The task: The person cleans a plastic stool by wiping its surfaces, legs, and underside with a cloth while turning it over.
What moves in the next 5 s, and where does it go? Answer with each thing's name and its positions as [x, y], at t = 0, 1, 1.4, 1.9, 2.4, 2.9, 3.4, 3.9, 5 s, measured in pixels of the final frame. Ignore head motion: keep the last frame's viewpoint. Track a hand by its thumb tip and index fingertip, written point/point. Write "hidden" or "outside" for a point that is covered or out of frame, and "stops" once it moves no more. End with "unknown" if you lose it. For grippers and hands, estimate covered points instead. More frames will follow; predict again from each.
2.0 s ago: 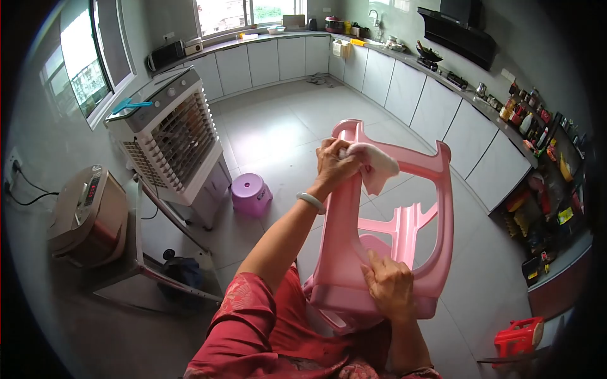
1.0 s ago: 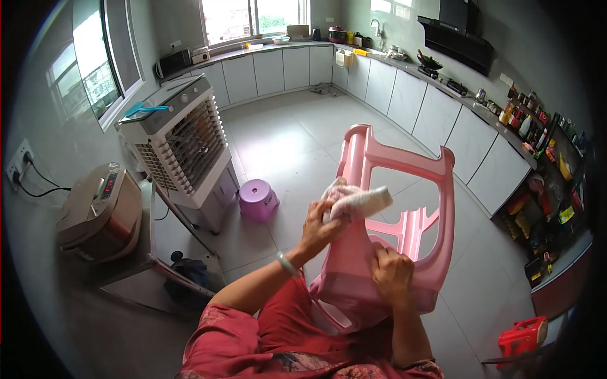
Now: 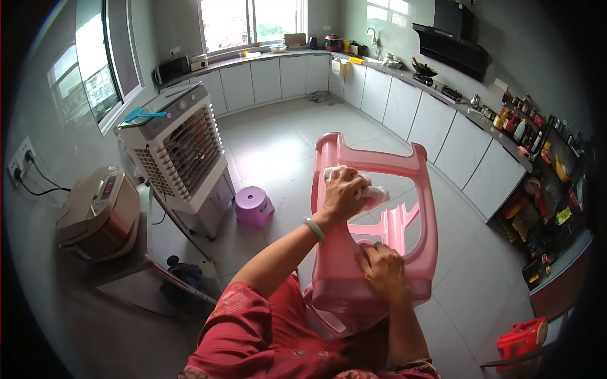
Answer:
pink plastic stool: [373, 237] [374, 227] [361, 235] [352, 227] [353, 230] [355, 229] [370, 229] [381, 234] [386, 231]
white and pink cloth: [360, 189] [336, 245] [319, 207] [315, 187] [333, 248] [355, 264] [404, 264] [420, 255] [447, 179]
left hand: [365, 200]/[364, 187] [360, 287]/[354, 252] [360, 283]/[339, 241] [358, 282]/[327, 234] [360, 282]/[312, 241] [364, 291]/[320, 242] [368, 286]/[366, 253] [402, 263]/[386, 231] [378, 291]/[370, 273]
right hand: [358, 258]/[365, 245] [345, 283]/[357, 245] [340, 211]/[335, 192] [320, 204]/[321, 185] [333, 277]/[338, 261] [368, 288]/[368, 268] [418, 293]/[422, 273] [426, 279]/[434, 263] [460, 182]/[460, 175]

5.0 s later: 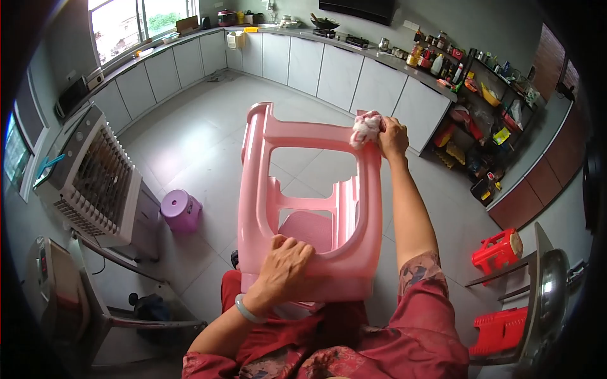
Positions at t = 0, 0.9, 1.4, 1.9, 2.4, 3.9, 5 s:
pink plastic stool: [309, 208] [294, 214] [285, 211] [283, 212] [288, 215] [300, 211] [310, 213]
white and pink cloth: [366, 129] [299, 136] [268, 114] [257, 135] [230, 184] [358, 125] [344, 256]
left hand: [325, 274]/[308, 259] [324, 271]/[311, 258] [318, 269]/[317, 261] [315, 262]/[314, 251] [317, 264]/[315, 253] [328, 266]/[311, 254] [322, 267]/[318, 252]
right hand: [382, 129]/[381, 121] [306, 146]/[302, 131] [250, 124]/[250, 112] [237, 168]/[241, 158] [227, 205]/[227, 196] [371, 124]/[375, 118] [346, 297]/[355, 276]

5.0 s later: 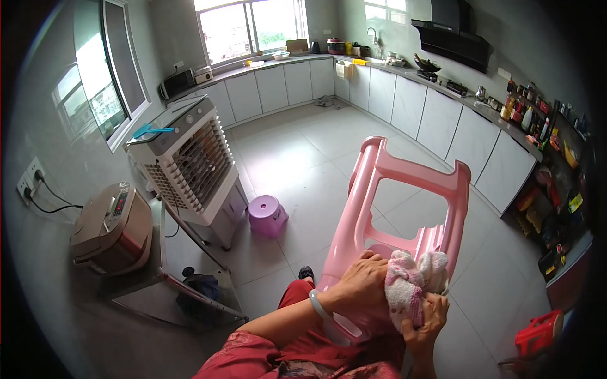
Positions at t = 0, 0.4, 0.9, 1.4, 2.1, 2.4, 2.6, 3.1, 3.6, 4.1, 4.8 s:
white and pink cloth: [414, 282] [391, 295] [348, 297] [385, 297] [427, 295] [431, 289] [434, 285] [451, 200] [444, 247] [436, 303] [471, 291]
left hand: [391, 289]/[392, 275] [383, 285]/[387, 272] [374, 265]/[363, 260] [384, 270]/[365, 265] [382, 271]/[379, 265] [406, 299]/[408, 276] [414, 302]/[413, 279] [414, 306]/[421, 270] [416, 298]/[420, 267] [415, 295]/[417, 272] [397, 279]/[391, 258]
right hand: [402, 320]/[416, 303] [374, 334]/[383, 321] [348, 329]/[347, 319] [304, 305]/[301, 294] [449, 302]/[454, 289] [430, 315]/[445, 295] [435, 302]/[447, 287] [465, 200]/[466, 194] [460, 263]/[462, 250] [434, 299]/[439, 287] [473, 303]/[472, 291]

